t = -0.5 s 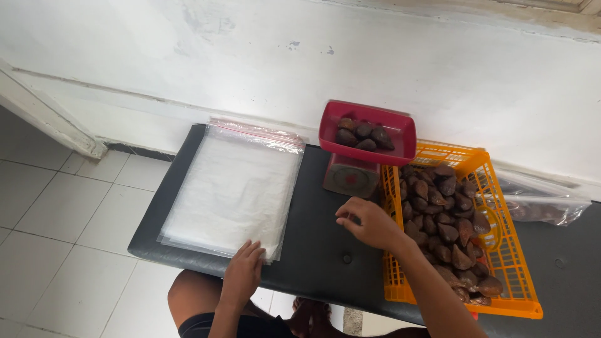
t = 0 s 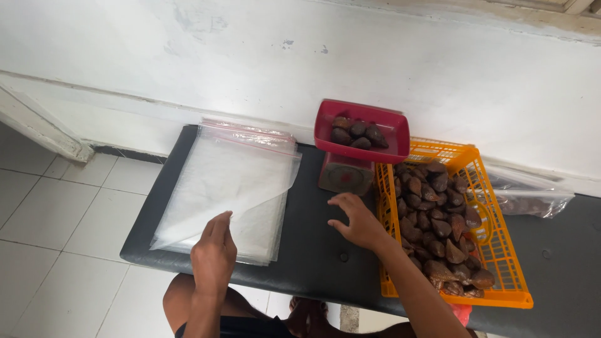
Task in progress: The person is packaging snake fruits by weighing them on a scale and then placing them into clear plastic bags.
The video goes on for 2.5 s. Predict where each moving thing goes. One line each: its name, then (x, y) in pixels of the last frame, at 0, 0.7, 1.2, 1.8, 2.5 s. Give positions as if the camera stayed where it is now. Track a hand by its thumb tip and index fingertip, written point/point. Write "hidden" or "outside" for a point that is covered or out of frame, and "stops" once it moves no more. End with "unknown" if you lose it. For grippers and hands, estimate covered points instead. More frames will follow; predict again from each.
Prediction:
clear plastic zip bag: (232, 181) (236, 224) (271, 205) stops
left hand: (222, 225)/(229, 216) (236, 133)/(245, 125) (281, 227)/(281, 209) (273, 258)/(275, 255) (270, 260)/(273, 259)
right hand: (329, 222)/(328, 204) (296, 250)/(292, 253) (310, 234)/(308, 236) (302, 244)/(319, 217) (295, 254)/(291, 256)

